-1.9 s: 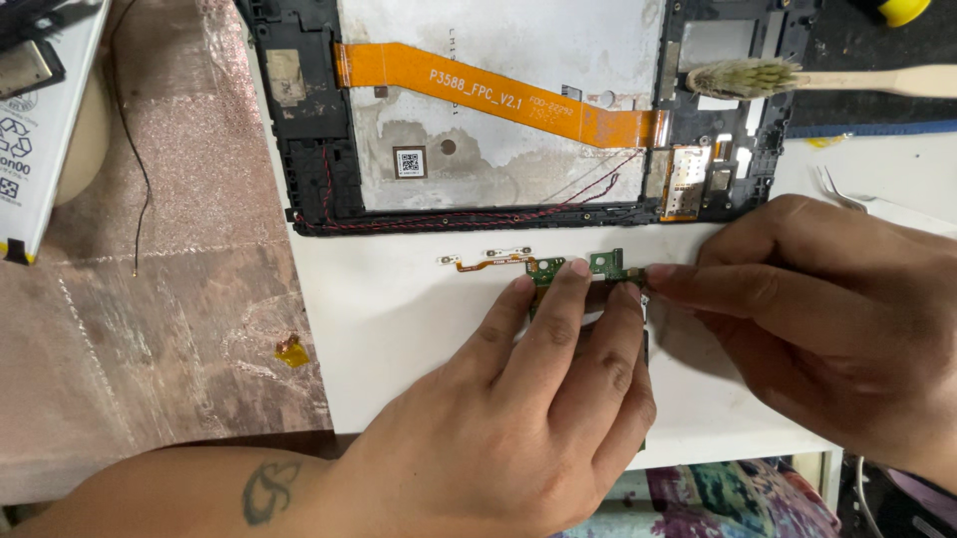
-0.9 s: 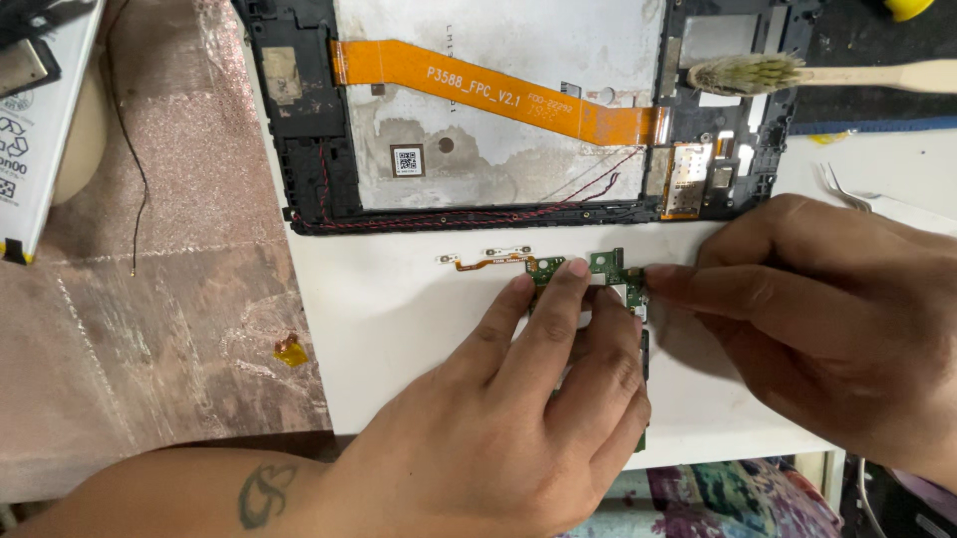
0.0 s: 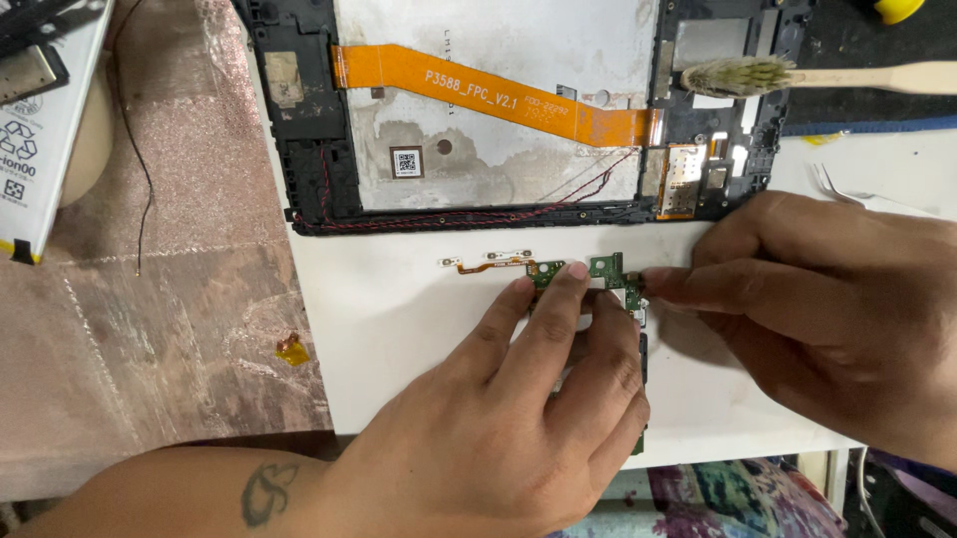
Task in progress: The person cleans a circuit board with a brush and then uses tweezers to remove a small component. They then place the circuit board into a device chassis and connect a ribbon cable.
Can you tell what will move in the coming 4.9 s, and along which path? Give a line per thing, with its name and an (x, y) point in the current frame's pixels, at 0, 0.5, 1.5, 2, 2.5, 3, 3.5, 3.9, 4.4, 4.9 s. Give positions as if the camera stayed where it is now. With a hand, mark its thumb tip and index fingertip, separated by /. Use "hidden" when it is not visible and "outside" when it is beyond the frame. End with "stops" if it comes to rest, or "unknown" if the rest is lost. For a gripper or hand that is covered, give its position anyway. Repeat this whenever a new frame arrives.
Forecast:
left hand: (611, 398)/(611, 341) (615, 409)/(607, 349) (606, 417)/(605, 350) (612, 414)/(600, 354) (598, 413)/(578, 354) (594, 390)/(606, 332) (608, 397)/(592, 348) stops
right hand: (681, 296)/(660, 274) (692, 299)/(664, 281) (682, 302)/(668, 283) (671, 308)/(664, 286) (697, 287)/(698, 254) (677, 292)/(674, 260) (672, 290)/(663, 260) (663, 283)/(663, 256) (670, 287)/(660, 263) (669, 280)/(662, 259)

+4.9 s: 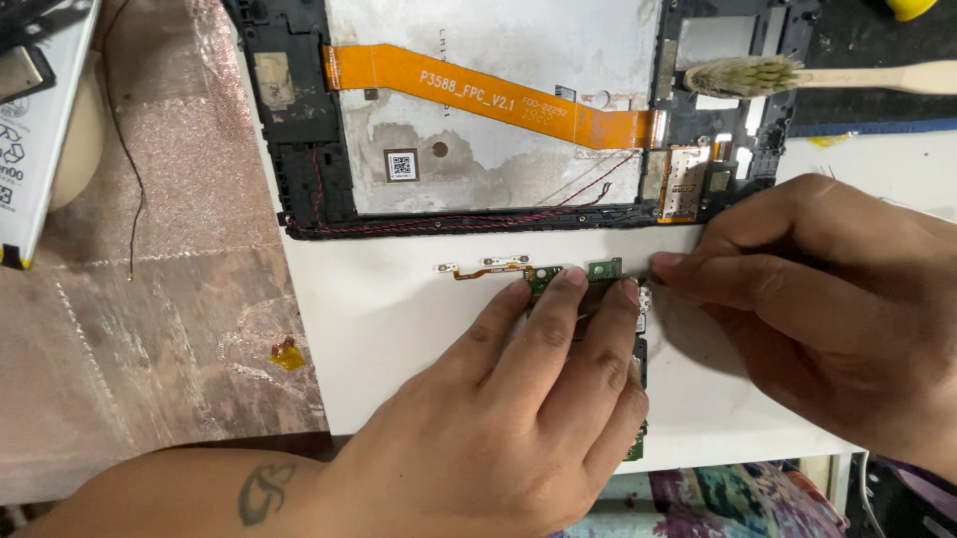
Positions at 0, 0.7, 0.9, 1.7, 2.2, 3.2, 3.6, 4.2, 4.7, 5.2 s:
green circuit board: (592, 350) (595, 351) (595, 350) (592, 352) (590, 352) (592, 350) (589, 351) (589, 350) (590, 351) (594, 371)
left hand: (611, 400)/(601, 353) (615, 398)/(602, 356) (609, 401)/(599, 353) (616, 405)/(603, 351) (618, 399)/(601, 349) (616, 404)/(602, 349) (604, 413)/(598, 351) (611, 406)/(598, 351) (612, 412)/(596, 354) (603, 359)/(609, 287)
right hand: (678, 281)/(671, 260) (689, 293)/(675, 267) (690, 294)/(675, 269) (681, 283)/(675, 268) (688, 294)/(674, 273) (695, 298)/(672, 279) (695, 301)/(671, 279) (680, 297)/(665, 272) (687, 295)/(666, 271) (710, 277)/(700, 249)

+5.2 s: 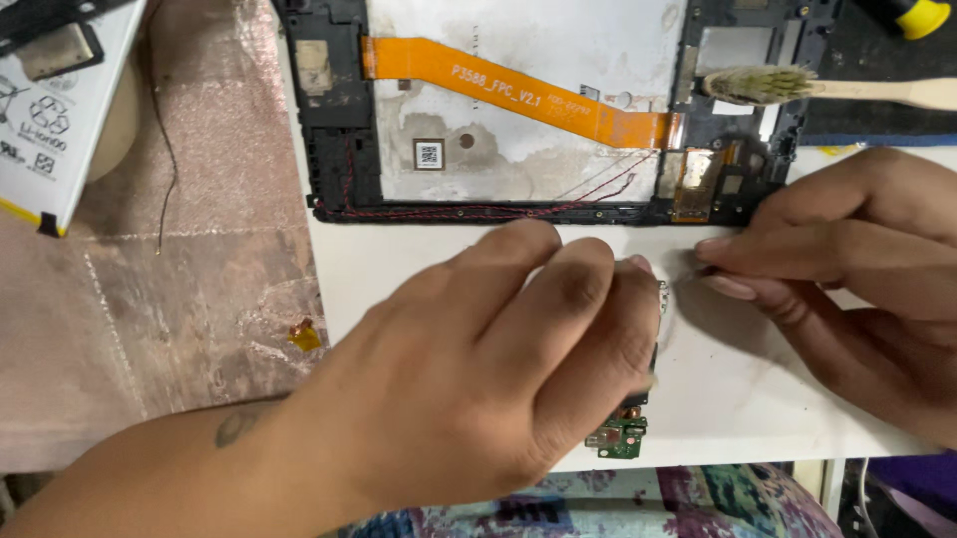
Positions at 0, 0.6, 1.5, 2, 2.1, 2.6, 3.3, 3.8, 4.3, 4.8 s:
green circuit board: (613, 359) (596, 371) (596, 371) (596, 371) (596, 371) (596, 371) (601, 376) (607, 366) (603, 370) (602, 376)
silver utility knife: (748, 278) (797, 258) (824, 260) (832, 261) (830, 261) (843, 234) (844, 232) (847, 217) (845, 219) (853, 220)
left hand: (624, 343)/(635, 271) (587, 351)/(598, 306) (618, 396)/(559, 268) (577, 278)/(566, 227) (593, 286)/(568, 237) (617, 374)/(603, 286) (570, 427)/(641, 282) (563, 424)/(641, 280) (593, 348)/(623, 298) (587, 318)/(601, 296)
right hand: (728, 276)/(719, 248) (753, 262)/(764, 217) (772, 272)/(772, 245) (781, 277)/(778, 243) (778, 275)/(777, 244) (793, 265)/(792, 237) (798, 255)/(795, 229) (803, 241)/(807, 218) (797, 242)/(802, 219) (810, 243)/(809, 222)

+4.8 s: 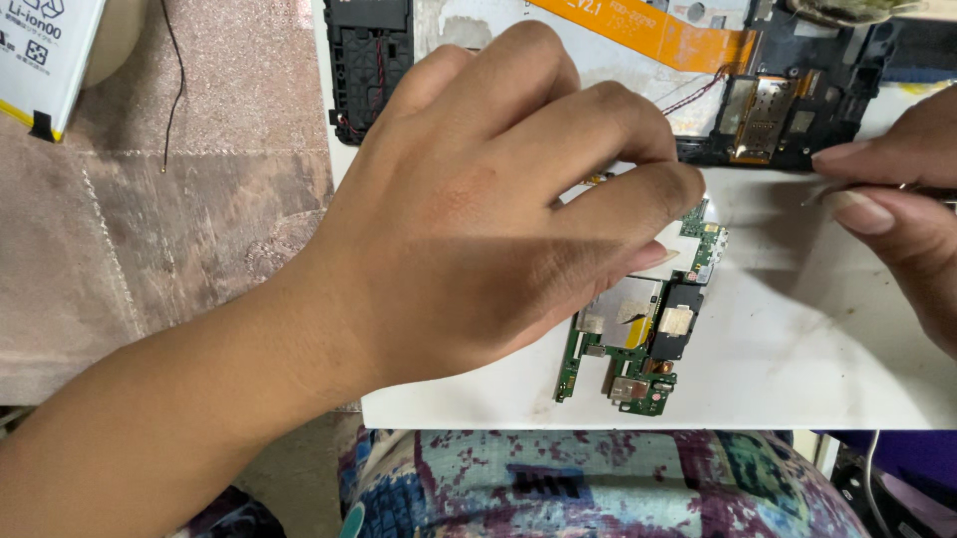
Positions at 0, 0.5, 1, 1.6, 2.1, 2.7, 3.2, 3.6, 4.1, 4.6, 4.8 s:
green circuit board: (640, 311) (635, 310) (629, 316) (624, 313) (622, 312) (629, 312) (624, 314) (625, 386) stops
silver utility knife: (897, 188) hidden hidden hidden hidden hidden hidden hidden (884, 223) (892, 279) (891, 305)
left hand: (624, 256)/(646, 222) (629, 248)/(640, 222) (628, 320)/(659, 231) (615, 319)/(663, 226) (623, 296)/(631, 278) (594, 341)/(558, 337) (608, 316)/(615, 307) (641, 263)/(685, 174) (646, 266)/(707, 124) (640, 257)/(688, 117) (620, 252)/(653, 133)

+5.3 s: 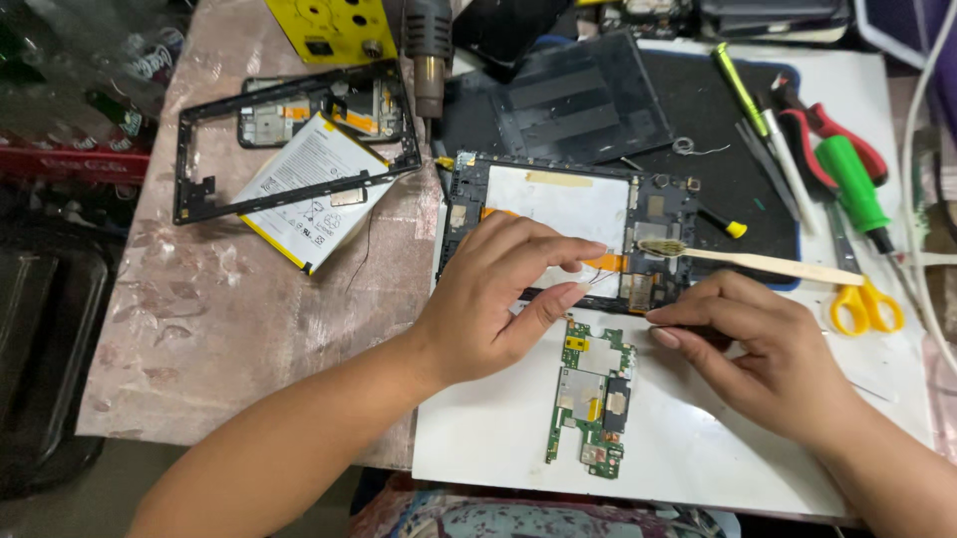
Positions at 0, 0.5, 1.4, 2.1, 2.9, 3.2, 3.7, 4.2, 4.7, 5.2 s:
green circuit board: (592, 398) (592, 398) (592, 398) (592, 398) (592, 398) (592, 398) (592, 398) (592, 398) (592, 398) (593, 374)
silver utility knife: (703, 332) (736, 356) (792, 398) stops
wooden toothbrush: (752, 262) (752, 262) (773, 181) (873, 110) (831, 156) stops
left hand: (578, 293)/(596, 252) (589, 252)/(604, 221) (604, 230)/(616, 163) (606, 236)/(621, 172) (587, 229)/(598, 170) (556, 200)/(569, 184) (573, 216)/(582, 171) (597, 226)/(603, 143) (589, 234)/(595, 164) (600, 239)/(603, 131)
right hand: (672, 337)/(661, 318) (685, 327)/(662, 297) (782, 231)/(793, 193) (852, 166)/(879, 112) (772, 187)/(773, 146) (767, 196)/(795, 188) (763, 198)/(734, 176) (720, 237)/(735, 218) (634, 464)/(606, 321) (613, 473)/(597, 313)

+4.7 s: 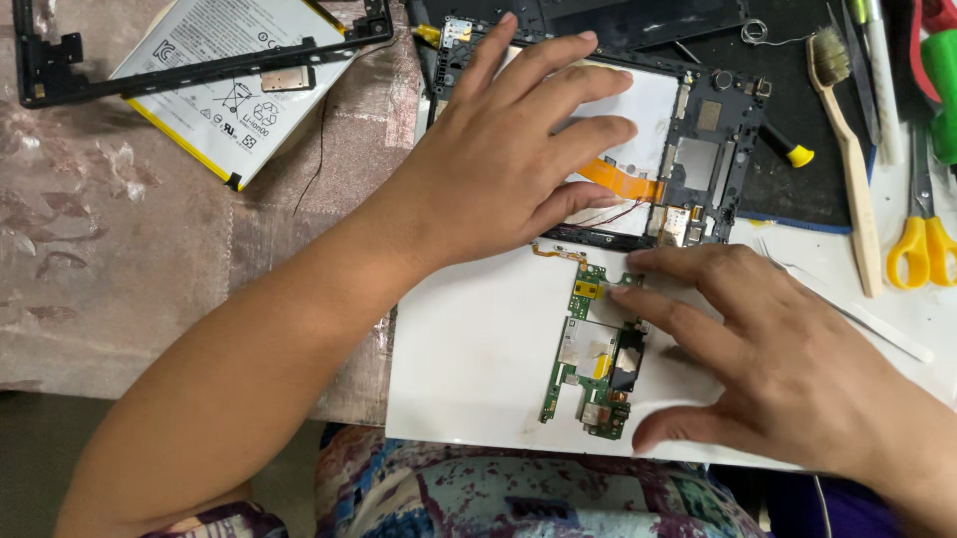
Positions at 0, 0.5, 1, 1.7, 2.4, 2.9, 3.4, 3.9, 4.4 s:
green circuit board: (600, 350) (605, 350) (729, 324) (853, 133) (762, 201) (862, 193) (855, 176) (850, 178) (834, 172)
tablet chassis with orange ribbon cable: (589, 142) (589, 142) (602, 138) (578, 175) (537, 252) (540, 257) (547, 263) stops
left hand: (608, 208)/(620, 134) (620, 213)/(632, 99) (615, 266)/(642, 78) (576, 293)/(651, 51) (523, 357)/(575, 147) (537, 369)/(567, 156) (618, 219)/(648, 179) (594, 219)/(621, 202) (601, 241)/(672, 192)
right hand: (641, 442)/(622, 297) (617, 451)/(613, 289) (763, 435)/(742, 248) (784, 262)/(908, 77) (741, 328)/(774, 169) (779, 294)/(772, 287) (772, 284)/(759, 273) (792, 224)/(778, 223) (791, 222)/(784, 220)

